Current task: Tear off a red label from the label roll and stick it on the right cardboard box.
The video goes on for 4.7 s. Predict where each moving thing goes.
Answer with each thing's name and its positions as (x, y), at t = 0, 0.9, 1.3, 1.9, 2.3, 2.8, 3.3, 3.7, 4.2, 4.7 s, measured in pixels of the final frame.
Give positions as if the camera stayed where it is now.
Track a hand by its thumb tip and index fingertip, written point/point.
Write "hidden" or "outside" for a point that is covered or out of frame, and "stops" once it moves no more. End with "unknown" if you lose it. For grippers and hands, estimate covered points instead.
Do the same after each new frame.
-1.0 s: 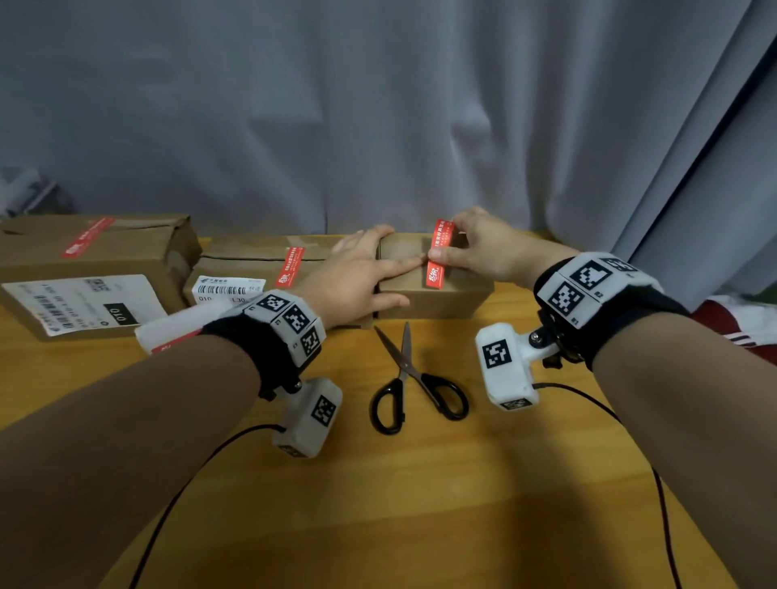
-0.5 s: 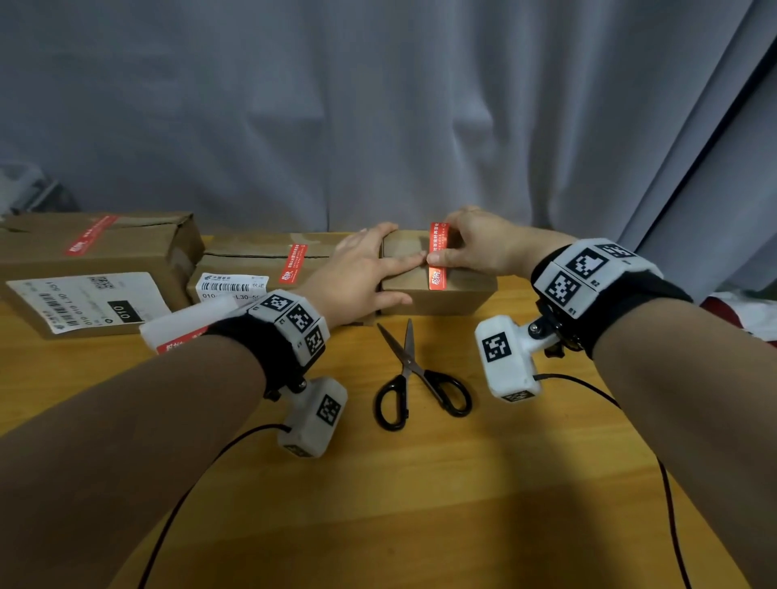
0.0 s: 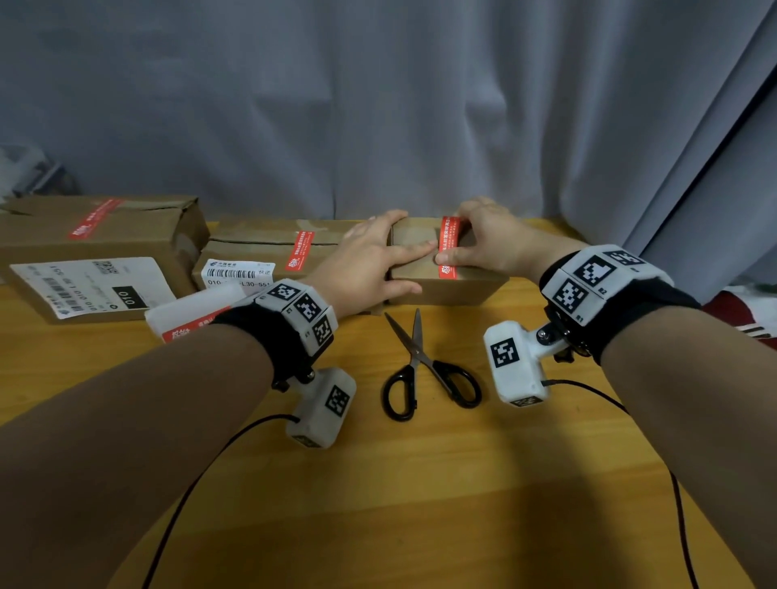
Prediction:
red label strip: (448, 248) (447, 252) (448, 252) (440, 237) (441, 244) (435, 231) (433, 240) (434, 230) (431, 224) (431, 224)
small cardboard box: (447, 264) (446, 262) (443, 263) (443, 262) (443, 263) (437, 262) (435, 262) (436, 262) (432, 260) (427, 255)
left hand: (420, 285)/(434, 239) (419, 289)/(434, 241) (418, 290)/(433, 243) (421, 283)/(428, 240) (421, 285)/(425, 244) (419, 273)/(421, 234) (417, 271)/(421, 233) (418, 270)/(423, 233) (389, 273)/(404, 231) (350, 263)/(354, 222)
right hand: (431, 257)/(450, 226) (432, 212)/(457, 220) (456, 185)/(466, 203) (429, 243)/(438, 202) (425, 245)/(429, 205) (430, 270)/(427, 248) (423, 277)/(421, 212) (435, 260)/(427, 228) (444, 265)/(432, 232) (432, 257)/(434, 236)

